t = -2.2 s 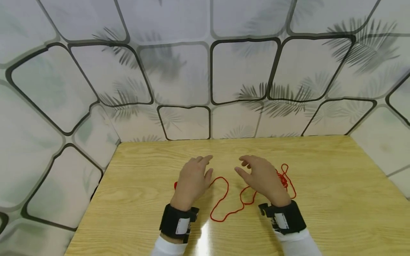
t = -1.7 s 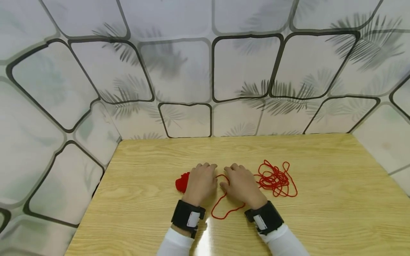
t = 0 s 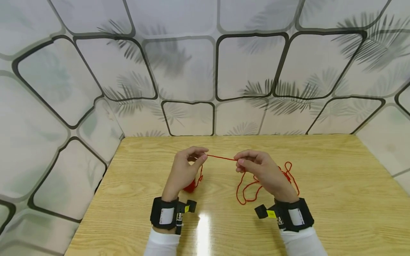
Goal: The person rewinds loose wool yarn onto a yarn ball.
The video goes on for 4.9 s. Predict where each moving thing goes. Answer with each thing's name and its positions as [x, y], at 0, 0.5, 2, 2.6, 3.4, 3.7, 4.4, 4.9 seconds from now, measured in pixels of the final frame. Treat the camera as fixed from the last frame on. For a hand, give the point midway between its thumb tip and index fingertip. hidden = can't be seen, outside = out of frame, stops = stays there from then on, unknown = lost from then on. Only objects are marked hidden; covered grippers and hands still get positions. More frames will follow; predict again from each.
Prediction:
red yarn strand: [250, 181] [262, 179] [264, 181] [277, 177] [269, 178] [266, 179] [264, 179] [234, 159]
left hand: [207, 154] [195, 148] [242, 165] [201, 143] [215, 149] [224, 145] [238, 162] [235, 148]
right hand: [238, 160] [258, 154] [245, 158] [279, 151] [265, 148] [252, 157] [257, 152] [238, 166]

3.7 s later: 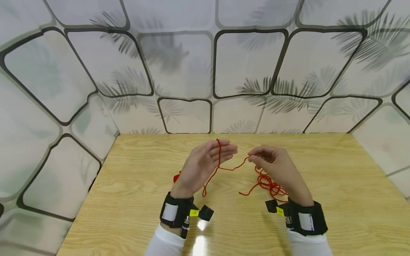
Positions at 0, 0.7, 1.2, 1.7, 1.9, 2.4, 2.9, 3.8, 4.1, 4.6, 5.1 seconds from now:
red yarn strand: [264, 181] [263, 181] [232, 160] [258, 180] [253, 180] [250, 185] [256, 184] [263, 184] stops
left hand: [221, 144] [236, 162] [233, 147] [239, 169] [231, 160] [192, 131] [185, 137] [197, 147] [194, 146] [189, 145] [216, 152]
right hand: [250, 156] [255, 151] [235, 165] [245, 157] [239, 159] [239, 167] [265, 160] [312, 142] [314, 143] [324, 144] [287, 149]

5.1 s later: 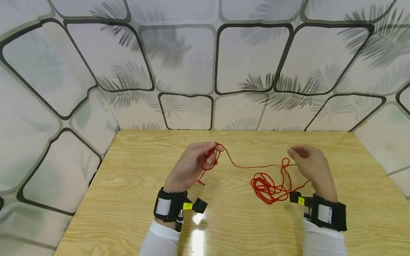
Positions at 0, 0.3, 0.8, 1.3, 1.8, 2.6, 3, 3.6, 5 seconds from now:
red yarn strand: [264, 182] [258, 186] [259, 184] [258, 186] [257, 187] [225, 160] [220, 151] [235, 174] [227, 151]
left hand: [218, 148] [228, 157] [232, 164] [230, 156] [232, 168] [223, 147] [219, 138] [228, 158] [231, 145]
right hand: [288, 147] [234, 154] [240, 152] [234, 154] [229, 161] [228, 161] [228, 171] [242, 162] [234, 171]

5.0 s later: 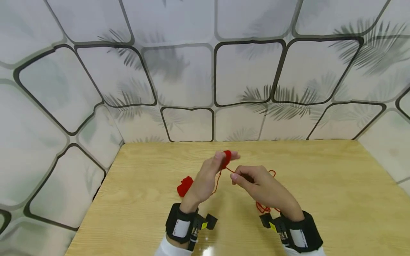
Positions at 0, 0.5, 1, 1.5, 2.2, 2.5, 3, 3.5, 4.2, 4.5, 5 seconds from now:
red yarn strand: [226, 161] [237, 183] [226, 165] [237, 188] [232, 169] [234, 186] [201, 144] [228, 187] [215, 148] [231, 182] [219, 154]
left hand: [229, 154] [235, 173] [227, 157] [234, 175] [231, 161] [233, 178] [199, 139] [231, 184] [217, 147] [235, 176] [211, 147]
right hand: [234, 180] [246, 171] [232, 182] [243, 175] [239, 179] [247, 175] [240, 175] [245, 172] [233, 183] [245, 172] [232, 180]

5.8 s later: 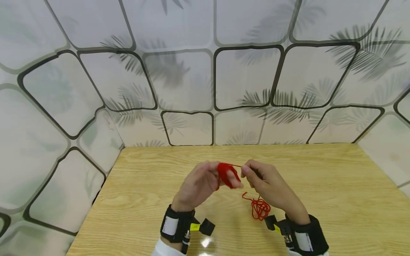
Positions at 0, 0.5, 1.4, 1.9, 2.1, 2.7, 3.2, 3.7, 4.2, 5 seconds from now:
red yarn strand: [227, 175] [231, 173] [214, 147] [227, 179] [223, 163] [231, 184] [217, 151] [233, 189] [219, 153] [220, 170]
left hand: [221, 168] [231, 170] [220, 151] [226, 176] [217, 159] [234, 177] [208, 146] [236, 182] [213, 146] [216, 163]
right hand: [242, 174] [237, 179] [231, 182] [244, 170] [236, 175] [242, 172] [232, 179] [239, 176] [230, 179] [234, 179]

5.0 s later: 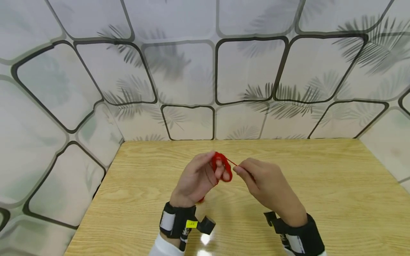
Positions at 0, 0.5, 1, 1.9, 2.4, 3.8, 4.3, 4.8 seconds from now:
red yarn strand: [222, 166] [230, 167] [224, 157] [222, 187] [218, 148] [244, 174] [245, 168] [262, 173]
left hand: [218, 160] [232, 163] [217, 149] [223, 180] [216, 143] [245, 165] [240, 161] [213, 177]
right hand: [236, 175] [236, 177] [234, 175] [261, 160] [249, 182] [243, 167] [237, 167] [255, 174]

